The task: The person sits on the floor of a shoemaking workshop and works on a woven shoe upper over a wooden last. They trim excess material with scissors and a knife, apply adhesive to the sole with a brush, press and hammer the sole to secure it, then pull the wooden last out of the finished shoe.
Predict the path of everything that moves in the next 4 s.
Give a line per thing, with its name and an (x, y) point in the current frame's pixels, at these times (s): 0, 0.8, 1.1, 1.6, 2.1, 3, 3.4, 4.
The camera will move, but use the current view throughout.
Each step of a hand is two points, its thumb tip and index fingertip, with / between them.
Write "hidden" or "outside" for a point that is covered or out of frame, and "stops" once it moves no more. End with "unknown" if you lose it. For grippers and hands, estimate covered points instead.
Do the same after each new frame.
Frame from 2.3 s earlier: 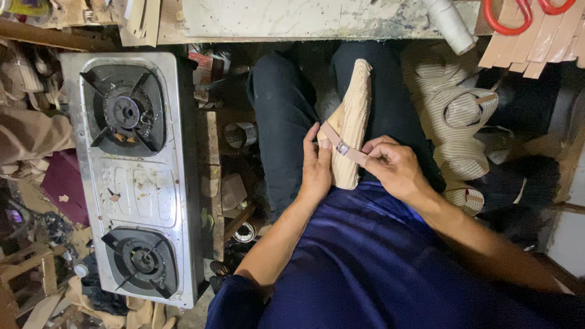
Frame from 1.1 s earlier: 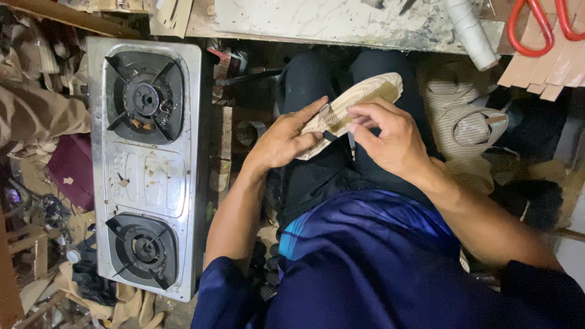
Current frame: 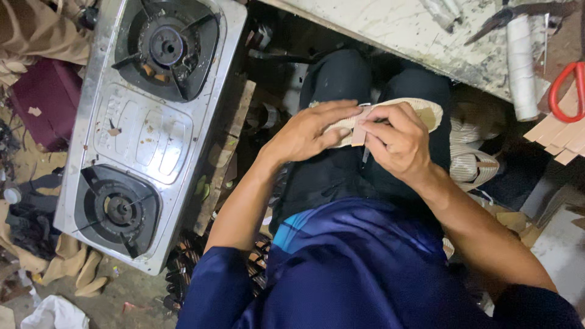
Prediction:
red-handled scissors: (571, 78) (571, 78) (571, 78) (571, 78) outside (413, 119) (406, 118) (578, 67)
left hand: (342, 131)/(358, 109) (337, 130)/(359, 120) (340, 131)/(358, 122) (340, 126)/(359, 118) (341, 160)/(360, 124) (342, 132)/(362, 102) (341, 130)/(361, 99) (346, 141)/(362, 111)
right hand: (369, 132)/(363, 124) (364, 149)/(360, 131) (499, 101)/(503, 88) (542, 91)/(556, 79) (533, 120)/(547, 107) (437, 133)/(437, 112) (435, 129)/(438, 116) (567, 68)/(571, 62)

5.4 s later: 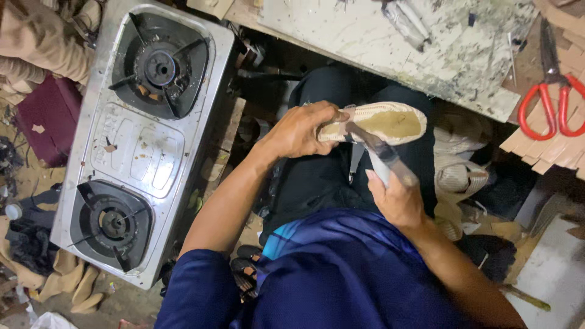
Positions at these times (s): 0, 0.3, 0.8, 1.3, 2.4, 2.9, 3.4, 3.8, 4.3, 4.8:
woven cream shoe on wooden last: (373, 123) (374, 125) (372, 126) (371, 126) (373, 185) (372, 189) (379, 153) (377, 179) (376, 139) (373, 141)
hammer with white-wrapped handle: (382, 164) (386, 164) (375, 168) (406, 190) (439, 201) (441, 204) (457, 199) (436, 197) (444, 213) (416, 207)
left hand: (329, 143)/(345, 116) (331, 145)/(344, 117) (331, 145)/(341, 112) (332, 145)/(341, 109) (324, 214)/(343, 170) (326, 221)/(345, 180) (330, 189)/(355, 153) (369, 204)/(374, 152) (361, 159)/(369, 117) (386, 158)/(384, 124)
right hand: (379, 178)/(383, 166) (379, 181)/(389, 167) (372, 188)/(383, 163) (374, 183)/(381, 170) (418, 210)/(429, 195) (420, 210)/(432, 195) (431, 206)/(444, 189) (414, 204)/(425, 193) (417, 219)/(435, 205) (409, 224)/(422, 202)

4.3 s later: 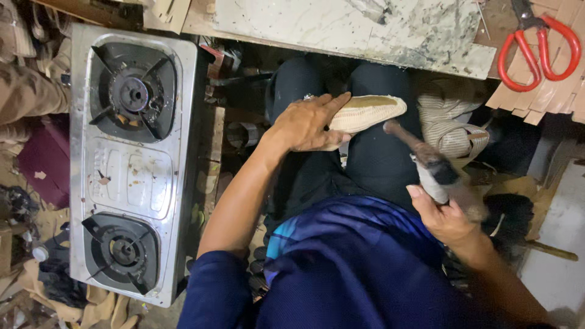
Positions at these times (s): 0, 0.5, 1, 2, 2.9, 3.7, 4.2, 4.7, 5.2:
woven cream shoe on wooden last: (356, 115) (353, 118) (355, 128) (352, 97) (332, 105) (334, 112) (337, 104) (330, 101) (335, 106)
red-handled scissors: (534, 31) (534, 31) (534, 31) (534, 31) (522, 32) (529, 32) stops
hammer with white-wrapped handle: (432, 178) (407, 178) (393, 174) (388, 181) stops
pincers with white-wrapped handles: (367, 8) (367, 8) (367, 8) (367, 8) (367, 8) (367, 8) (367, 8) (346, 101) (330, 166)
left hand: (345, 139)/(345, 94) (369, 133)/(361, 98) (368, 146)/(365, 108) (320, 114)/(299, 92) (295, 135)/(294, 112) (302, 142)/(307, 123) (307, 135)/(309, 115) (299, 132)/(302, 110) (305, 137)/(306, 114)
right hand: (412, 189)/(426, 171) (408, 195)/(416, 171) (390, 164)/(393, 146) (368, 129)/(370, 118) (503, 44)/(516, 31) (419, 101)/(428, 88) (457, 42)/(465, 28) unknown

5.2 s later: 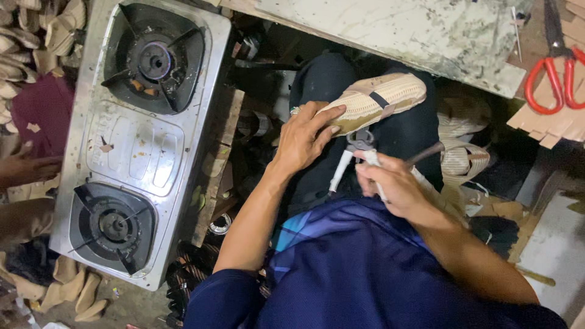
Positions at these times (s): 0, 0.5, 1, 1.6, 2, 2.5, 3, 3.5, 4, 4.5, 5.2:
woven cream shoe on wooden last: (373, 103) (370, 110) (369, 110) (372, 111) (371, 111) (370, 111) (372, 113) (370, 111) (370, 111) (358, 102) (361, 103)
pincers with white-wrapped handles: (359, 163) (356, 166) (357, 166) (357, 166) (361, 170) (356, 170) (364, 168) (360, 168) (357, 167) (417, 157) (360, 146)
left hand: (335, 131)/(342, 107) (328, 148)/(345, 127) (334, 146)/(343, 127) (336, 149)/(338, 126) (336, 152)/(340, 130) (336, 149)/(335, 124) (337, 155)/(342, 133) (336, 147)/(335, 122) (335, 152)/(339, 128) (324, 122)/(322, 98) (326, 125)/(324, 100)
right hand: (363, 166)/(354, 152) (360, 168)/(345, 157) (357, 169)/(346, 163) (357, 172)/(346, 164) (357, 172)/(352, 173) (355, 172)/(347, 168) (359, 175)/(354, 176) (356, 177)/(354, 183) (357, 170)/(347, 162) (405, 150)/(410, 140) (366, 149)/(364, 135)

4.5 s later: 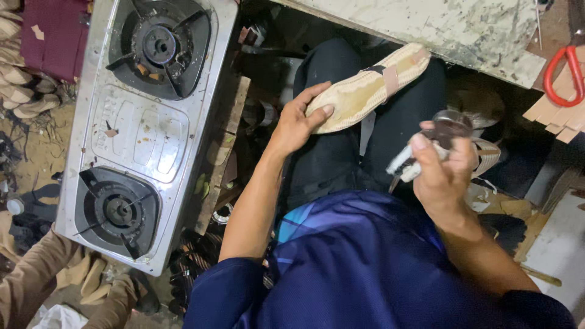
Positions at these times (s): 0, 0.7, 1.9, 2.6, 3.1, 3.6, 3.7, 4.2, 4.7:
pincers with white-wrapped handles: (428, 146) (369, 135) (363, 125) (358, 118) (355, 115) (358, 124) (359, 123) (352, 113) (406, 195)
left hand: (332, 110)/(330, 85) (334, 112)/(332, 87) (335, 116)/(332, 89) (334, 110)/(331, 85) (333, 112)/(331, 86) (333, 115)/(331, 88) (335, 117)/(332, 88) (334, 112)/(333, 86) (334, 124)/(336, 96)
right hand: (416, 139)/(421, 129) (374, 138)/(372, 123) (373, 132)/(369, 117) (368, 130)/(364, 113) (364, 129)/(360, 111) (369, 137)/(366, 120) (369, 137)/(366, 120) (360, 131)/(358, 112) (406, 202)/(402, 184)

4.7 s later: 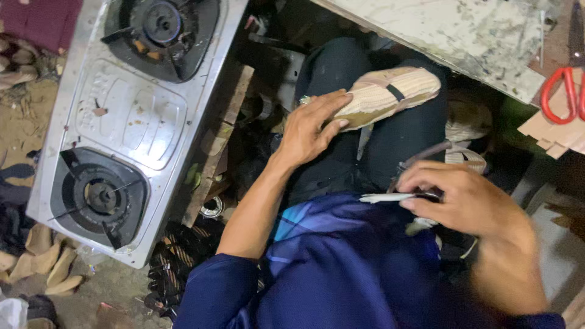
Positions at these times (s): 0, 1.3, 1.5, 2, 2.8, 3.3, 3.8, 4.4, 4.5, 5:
woven cream shoe on wooden last: (379, 98) (379, 100) (382, 103) (384, 105) (381, 106) (380, 104) (387, 102) (383, 109) stops
pincers with white-wrapped handles: (407, 198) (359, 153) (362, 158) (366, 165) (372, 161) (370, 158) (383, 158) (402, 159) (377, 152) (534, 29)
left hand: (341, 123)/(346, 95) (343, 131)/(349, 106) (341, 140)/(352, 116) (343, 149)/(355, 130) (342, 145)/(352, 123) (345, 141)/(355, 113) (361, 128)/(369, 104) (350, 144)/(363, 105) (351, 143)/(363, 104) (357, 142)/(363, 105)
right hand: (406, 205)/(403, 187) (364, 170)/(352, 151) (367, 174)/(354, 155) (374, 175)/(359, 163) (368, 165)/(370, 149) (371, 163)/(371, 154) (383, 168)/(383, 156) (385, 165)/(391, 161) (380, 158)/(389, 157) (522, 52)/(547, 35)

